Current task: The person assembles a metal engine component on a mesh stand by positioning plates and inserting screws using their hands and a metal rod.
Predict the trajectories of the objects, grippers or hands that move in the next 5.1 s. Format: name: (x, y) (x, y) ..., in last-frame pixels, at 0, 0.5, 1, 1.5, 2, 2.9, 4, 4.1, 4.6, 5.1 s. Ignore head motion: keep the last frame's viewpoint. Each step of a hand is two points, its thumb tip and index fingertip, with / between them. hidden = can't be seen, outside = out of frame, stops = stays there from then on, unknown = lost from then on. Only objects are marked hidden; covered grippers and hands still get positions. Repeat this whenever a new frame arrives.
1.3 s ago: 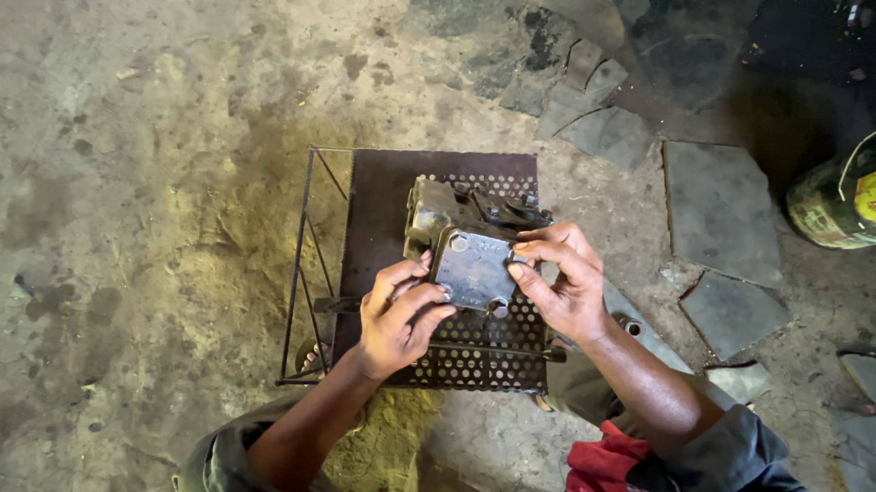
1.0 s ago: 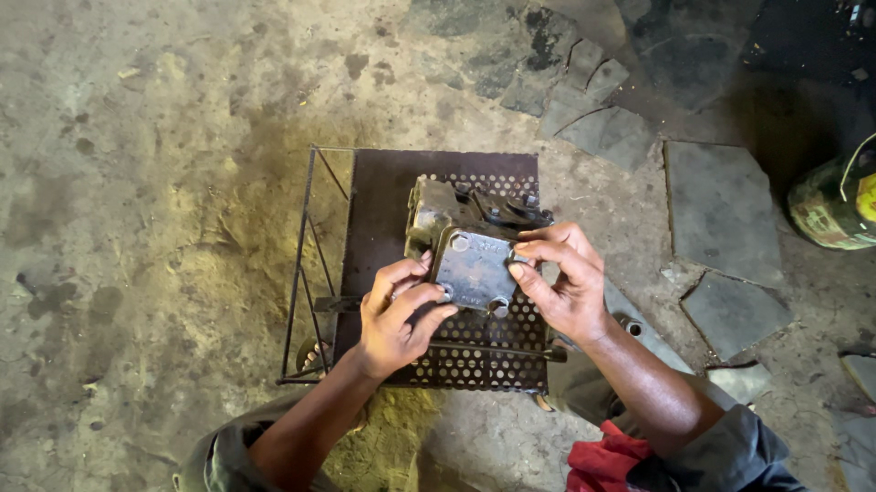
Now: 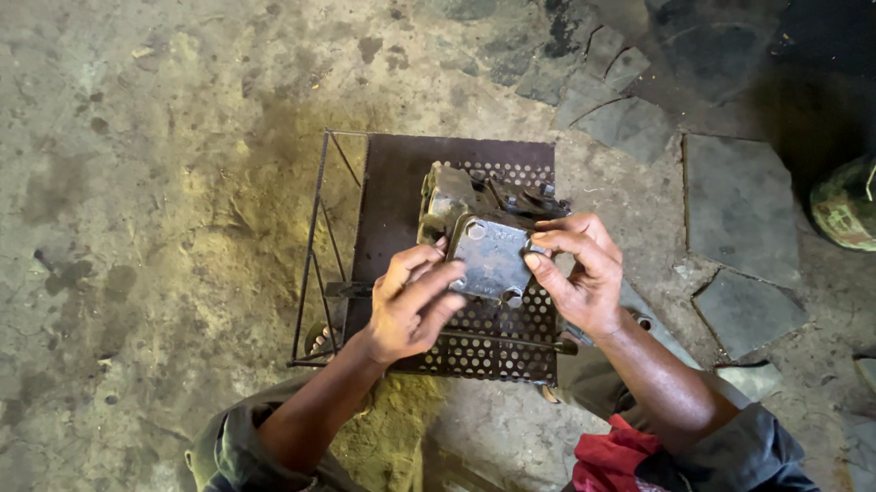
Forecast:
left hand: (459, 292)/(457, 277) (466, 292)/(455, 279) (459, 292)/(457, 280) (459, 295)/(452, 283) (461, 294)/(453, 282) (460, 281)/(458, 232) stops
right hand: (529, 255)/(540, 238) (528, 254)/(539, 239) (522, 250)/(549, 241) (522, 254)/(536, 237) (523, 249)/(535, 238) (500, 320)/(513, 292) (502, 315)/(509, 300) stops

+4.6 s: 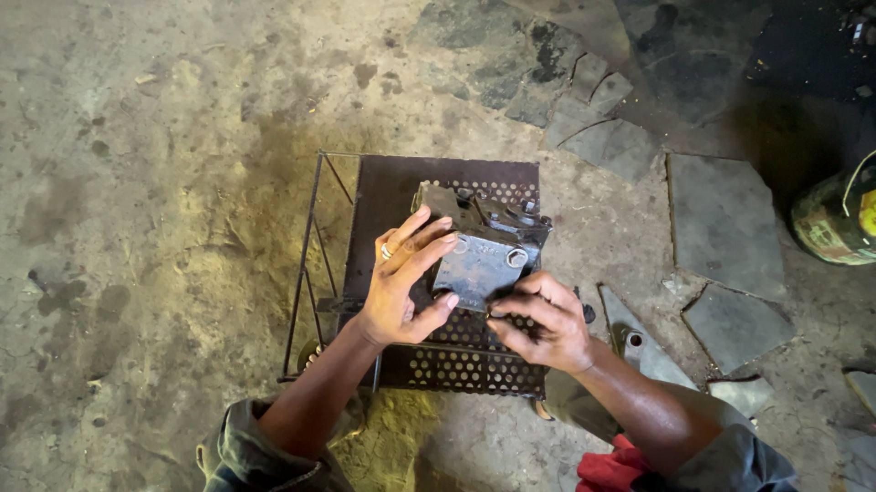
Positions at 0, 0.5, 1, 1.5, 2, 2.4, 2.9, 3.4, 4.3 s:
left hand: (450, 296)/(451, 241) (450, 297)/(450, 240) (450, 298)/(450, 241) (449, 297)/(449, 240) (451, 295)/(451, 239) (450, 296)/(450, 239) (450, 295)/(450, 239) (450, 295)/(450, 239) (459, 280)/(453, 240)

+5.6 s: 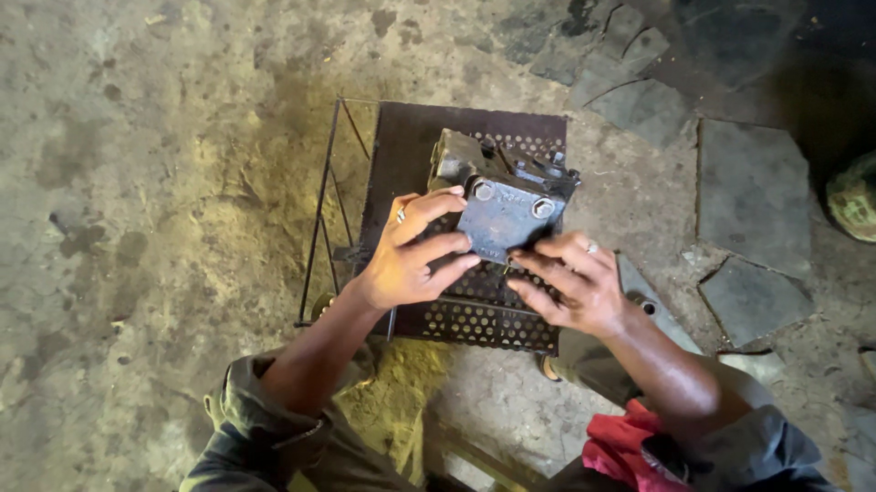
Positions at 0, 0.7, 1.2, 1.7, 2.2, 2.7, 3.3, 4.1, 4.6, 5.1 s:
dark metal engine component with square cover plate: (505, 197) (505, 197) (505, 197) (505, 197) (505, 197) (505, 197) (505, 197) (490, 200) (455, 213) (414, 228)
T-handle socket wrench: (482, 306) (482, 306) (482, 306) (503, 297) (505, 333) (600, 191) (540, 184) (576, 196) stops
short flat dark metal tool: (356, 254) (356, 254) (385, 251) (393, 243) (377, 201) (431, 258) (457, 290) (504, 317) stops
left hand: (477, 263)/(466, 241) (471, 256)/(473, 244) (381, 257)/(383, 237) (369, 257)/(368, 234) (364, 229)/(351, 216) (440, 289)/(436, 279) (475, 306)/(457, 297) (481, 212)/(418, 166) (411, 207)/(396, 159) (358, 205)/(368, 161)
right hand: (513, 276)/(522, 253) (517, 269)/(528, 258) (625, 229)/(619, 226) (476, 318)/(459, 283) (502, 321)/(498, 295) (590, 155)/(589, 148) (579, 142)/(554, 147) (566, 135)/(525, 144) (557, 138)/(532, 152) (512, 200)/(489, 218)

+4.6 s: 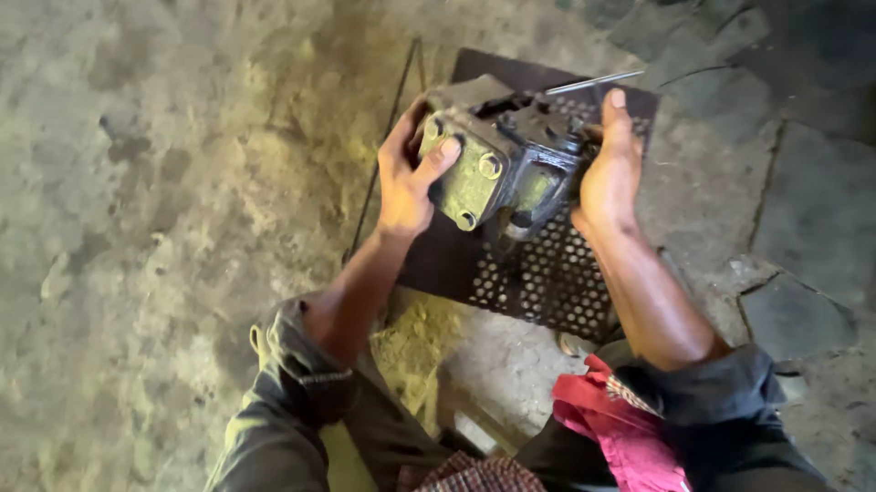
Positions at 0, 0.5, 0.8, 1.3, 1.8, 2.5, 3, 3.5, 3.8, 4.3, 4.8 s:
dark metal engine component with square cover plate: (501, 161) (455, 167) (445, 179) (450, 163) (436, 152) (401, 171) (408, 188) (417, 202) (429, 207) (421, 203) (414, 214)
left hand: (452, 149)/(443, 93) (396, 138)/(411, 91) (384, 138)/(398, 102) (415, 125)/(376, 107) (420, 168)/(363, 118) (352, 144)/(363, 119) (360, 154)/(380, 135) (373, 147)/(393, 142) (402, 124)/(416, 140) (370, 129)/(387, 113) (363, 129)/(381, 130)
right hand: (625, 95)/(590, 108) (559, 159)/(529, 175) (545, 168)/(532, 176) (491, 100)/(480, 90) (473, 83)/(479, 84) (478, 135)/(481, 154) (480, 183)/(492, 191) (485, 194)/(505, 204) (491, 212)/(498, 222) (496, 210)/(517, 226) (495, 230)/(507, 228)

